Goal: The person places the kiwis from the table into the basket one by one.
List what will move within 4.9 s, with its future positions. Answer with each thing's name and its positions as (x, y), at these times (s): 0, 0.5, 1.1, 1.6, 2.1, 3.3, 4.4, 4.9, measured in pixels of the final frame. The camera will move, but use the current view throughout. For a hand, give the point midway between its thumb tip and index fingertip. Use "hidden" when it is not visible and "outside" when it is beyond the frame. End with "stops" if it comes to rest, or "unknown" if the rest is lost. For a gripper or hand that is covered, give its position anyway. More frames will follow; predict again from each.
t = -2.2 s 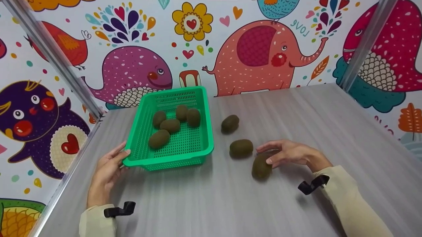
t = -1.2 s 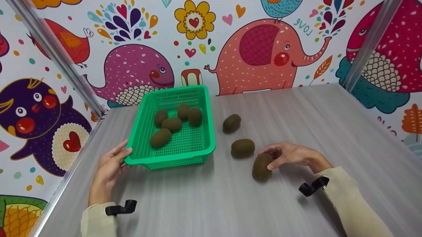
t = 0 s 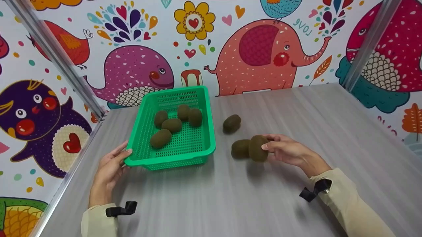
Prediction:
brown kiwi: (258, 148) (256, 146) (250, 140) (241, 136) (228, 132) (204, 123) (185, 122) (182, 128)
right hand: (258, 147) (256, 143) (250, 135) (241, 131) (229, 128) (205, 121) (186, 120) (190, 122)

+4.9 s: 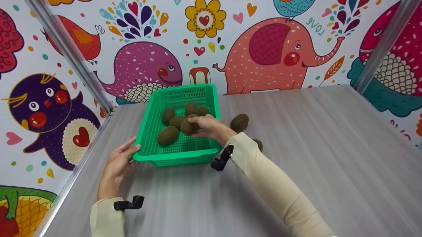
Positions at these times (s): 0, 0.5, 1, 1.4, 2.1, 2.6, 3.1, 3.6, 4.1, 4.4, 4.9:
right hand: (197, 120) (198, 122) (197, 126) (194, 121) (224, 115) (241, 122) (246, 132) (248, 138) (246, 145) (246, 148) (246, 149)

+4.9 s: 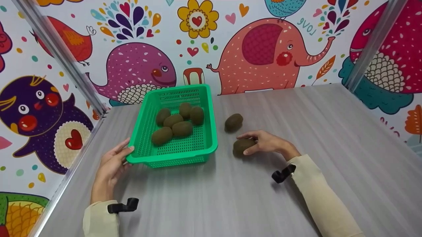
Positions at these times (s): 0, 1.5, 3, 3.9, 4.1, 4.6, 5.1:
brown kiwi: (244, 147) (240, 138) (234, 127) (228, 124) (223, 123) (210, 117) (196, 116)
right hand: (240, 149) (238, 138) (235, 125) (229, 121) (224, 119) (211, 114) (196, 113)

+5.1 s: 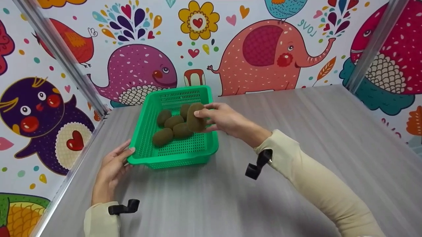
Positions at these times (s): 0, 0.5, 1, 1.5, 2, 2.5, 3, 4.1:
brown kiwi: (196, 117) (184, 121) (177, 132) (173, 141) (170, 149) stops
right hand: (197, 114) (183, 117) (174, 129) (170, 138) (173, 143) (170, 145) (175, 131) (201, 116)

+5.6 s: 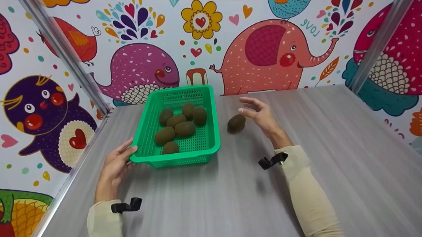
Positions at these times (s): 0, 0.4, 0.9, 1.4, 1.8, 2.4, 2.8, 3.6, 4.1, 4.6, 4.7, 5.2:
brown kiwi: (236, 123) (236, 123) (236, 123) (236, 123) (237, 123) (236, 124) (238, 124) (242, 114) (240, 110) (233, 102) (232, 100) (220, 100)
right hand: (240, 108) (242, 112) (240, 118) (238, 122) (238, 123) (238, 127) (239, 126) (244, 113) (244, 106) (238, 97) (236, 95) (221, 95)

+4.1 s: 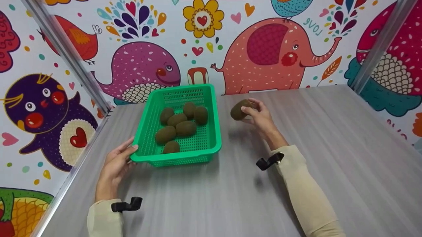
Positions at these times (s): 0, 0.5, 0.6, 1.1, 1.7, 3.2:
brown kiwi: (242, 109) (236, 101) (234, 99) (223, 99) (204, 113) hidden
right hand: (245, 106) (239, 96) (238, 94) (223, 94) (201, 109) unknown

